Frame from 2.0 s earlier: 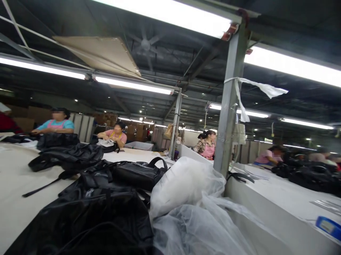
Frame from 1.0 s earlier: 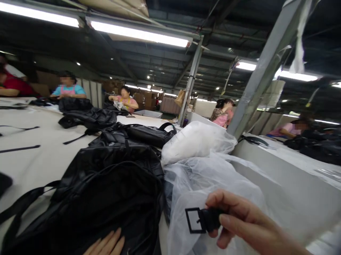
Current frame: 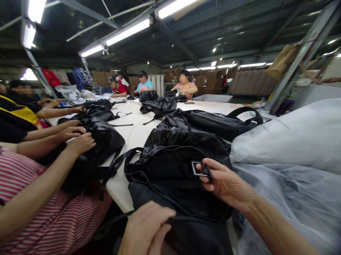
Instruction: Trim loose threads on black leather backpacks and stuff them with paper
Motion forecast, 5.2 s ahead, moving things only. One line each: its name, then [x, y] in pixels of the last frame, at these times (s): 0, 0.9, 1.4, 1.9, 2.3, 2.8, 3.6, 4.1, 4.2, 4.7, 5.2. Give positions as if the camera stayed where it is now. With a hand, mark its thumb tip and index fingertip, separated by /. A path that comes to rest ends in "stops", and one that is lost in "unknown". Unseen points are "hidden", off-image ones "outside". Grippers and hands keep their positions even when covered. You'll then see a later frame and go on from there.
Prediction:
black leather backpack: [178, 191] [187, 177] [189, 180] [191, 183] [190, 181] [189, 181] [193, 184] [192, 184] [191, 185] [192, 184] [195, 183]
black metal buckle: [201, 169] [218, 206] [227, 186] [197, 194] [197, 202] [185, 212] [182, 240] [178, 246] [177, 246] [179, 245] [183, 219]
left hand: [166, 207]/[177, 202] [144, 176]/[144, 167] unknown
right hand: [213, 172]/[207, 161] [213, 201]/[205, 202] [224, 184]/[215, 183] [200, 187]/[193, 186] [194, 197]/[193, 194] [188, 214]/[190, 211] [183, 236]/[184, 228] [179, 247]/[181, 236] [178, 247]/[180, 234] [180, 245]/[179, 234] [184, 232]/[180, 219]

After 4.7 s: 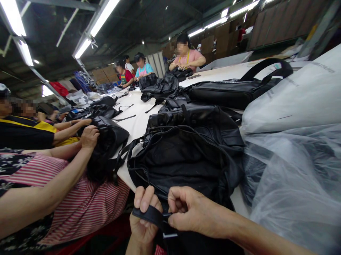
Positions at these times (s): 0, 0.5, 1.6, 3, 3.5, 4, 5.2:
black leather backpack: [184, 166] [186, 165] [182, 161] [181, 161] [182, 156] [181, 162] [181, 161]
black metal buckle: [170, 225] [173, 202] [178, 188] [174, 175] [173, 171] [173, 175] [175, 176]
left hand: [141, 207]/[135, 208] [166, 196]/[163, 183] [189, 190]/[190, 194] [183, 190]/[183, 192] unknown
right hand: [174, 224]/[174, 214] [174, 214]/[172, 201] [178, 185]/[177, 193] [180, 183]/[180, 174] [179, 181]/[179, 179] [186, 196]/[178, 185] [179, 183]/[181, 187]

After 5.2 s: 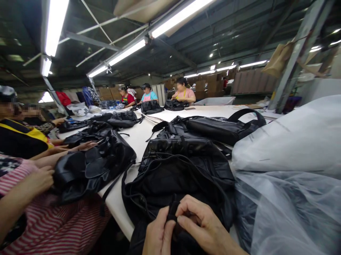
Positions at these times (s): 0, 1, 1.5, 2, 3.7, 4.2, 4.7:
black leather backpack: [181, 191] [176, 195] [174, 196] [181, 194] [173, 168] [146, 161] [141, 103]
right hand: [179, 217]/[180, 221] [195, 193]/[195, 202] [226, 239]/[212, 244] [195, 212]/[202, 211] [218, 164]/[215, 160] unknown

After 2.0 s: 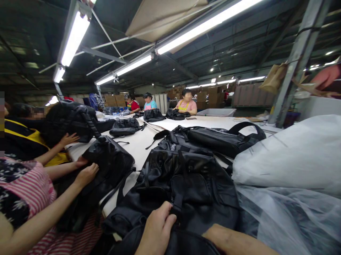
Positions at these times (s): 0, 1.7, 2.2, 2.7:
black leather backpack: [181, 205] [174, 178] [147, 169] [148, 114]
left hand: [173, 213]/[174, 218] [111, 184]/[101, 167] [76, 177]/[98, 173] [130, 111]/[114, 103]
right hand: [195, 225]/[202, 225] [219, 176]/[216, 172] unknown

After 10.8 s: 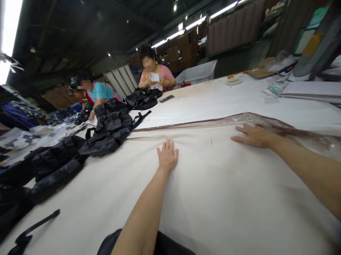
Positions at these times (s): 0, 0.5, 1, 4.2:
cream table cover cloth: [192, 184] [206, 186] [206, 186] [186, 185]

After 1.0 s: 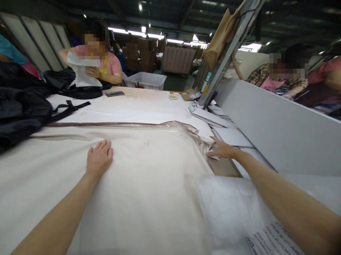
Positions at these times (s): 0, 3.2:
cream table cover cloth: [139, 188] [120, 191]

